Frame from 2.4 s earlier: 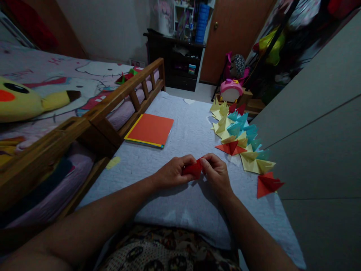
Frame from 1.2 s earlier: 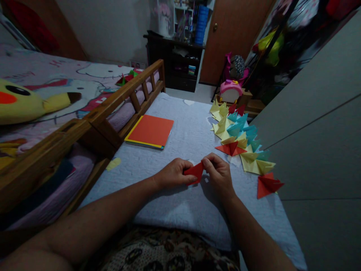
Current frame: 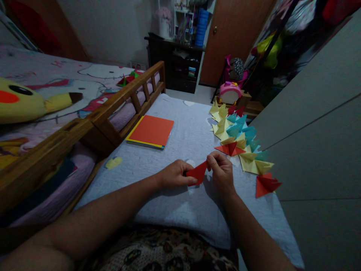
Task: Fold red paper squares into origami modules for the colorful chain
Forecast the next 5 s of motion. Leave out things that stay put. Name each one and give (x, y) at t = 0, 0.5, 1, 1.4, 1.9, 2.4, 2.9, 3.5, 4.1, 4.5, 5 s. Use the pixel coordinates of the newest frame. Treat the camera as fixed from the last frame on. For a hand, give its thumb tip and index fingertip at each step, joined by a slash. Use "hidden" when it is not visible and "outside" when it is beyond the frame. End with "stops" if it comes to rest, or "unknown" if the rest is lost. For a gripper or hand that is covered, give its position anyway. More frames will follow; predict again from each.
red folded origami paper: (198, 172) (198, 161) (193, 160) (191, 163) (190, 166) (191, 163) (190, 163) (190, 163) (191, 162) (189, 163) (187, 159)
left hand: (197, 183)/(191, 186) (195, 166)/(194, 165) (185, 161)/(193, 157) (186, 165)/(193, 163) (185, 169)/(190, 165) (187, 158)/(190, 157) (186, 158)/(188, 152) (184, 166)/(185, 166) (180, 164)/(185, 164) (181, 162)/(187, 163) (191, 159)/(190, 166)
right hand: (208, 156)/(210, 164) (200, 161)/(199, 162) (201, 164)/(194, 164) (198, 167)/(192, 167) (196, 165)/(191, 165) (198, 161)/(197, 158) (197, 167)/(188, 161) (195, 167)/(189, 162) (202, 162)/(198, 162) (194, 162)/(194, 163) (193, 170)/(189, 163)

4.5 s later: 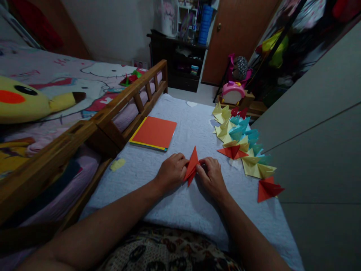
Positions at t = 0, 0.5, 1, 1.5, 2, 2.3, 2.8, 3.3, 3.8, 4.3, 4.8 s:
red folded origami paper: (192, 166) (190, 162) (189, 165) (191, 168) (190, 171) (189, 171) (189, 171) (189, 170) (190, 171) (189, 170) (189, 174)
left hand: (184, 165)/(190, 166) (194, 163)/(193, 170) (191, 158)/(191, 152) (187, 164)/(194, 157) (185, 170)/(185, 170) (186, 166)/(183, 169) (184, 164)/(185, 162) (183, 174)/(187, 174) (180, 175)/(184, 173) (181, 173)/(195, 162) (186, 165)/(189, 166)
right hand: (197, 165)/(197, 166) (195, 173)/(192, 166) (197, 170)/(192, 162) (197, 169)/(192, 165) (196, 169)/(191, 169) (195, 166)/(193, 168) (193, 171)/(188, 172) (195, 174)/(189, 171) (203, 172)/(196, 170) (199, 174)/(194, 167) (199, 173)/(191, 170)

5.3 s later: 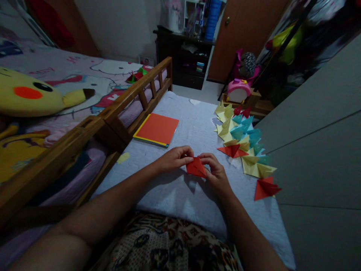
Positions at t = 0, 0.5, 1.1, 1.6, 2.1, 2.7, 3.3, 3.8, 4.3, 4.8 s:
red folded origami paper: (196, 167) (201, 160) (202, 162) (202, 160) (201, 162) (201, 163) (201, 164) (201, 164) (200, 164) (199, 163)
left hand: (192, 160)/(192, 161) (198, 167)/(196, 162) (203, 168)/(198, 164) (203, 170)/(197, 167) (201, 165)/(198, 168) (199, 164)/(202, 162) (199, 164)/(202, 160) (199, 164)/(202, 161) (198, 160)/(201, 160) (198, 165)/(198, 163)

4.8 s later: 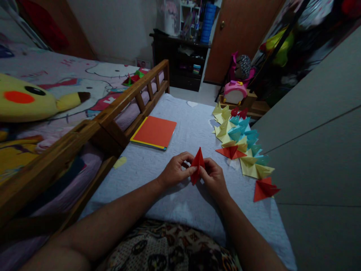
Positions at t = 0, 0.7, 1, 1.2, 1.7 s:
red folded origami paper: (197, 166) (195, 166) (194, 167) (195, 168) (198, 176)
left hand: (197, 168)/(197, 166) (197, 167)/(193, 157) (198, 167)/(194, 165) (200, 170)/(199, 167) (202, 176)/(198, 177)

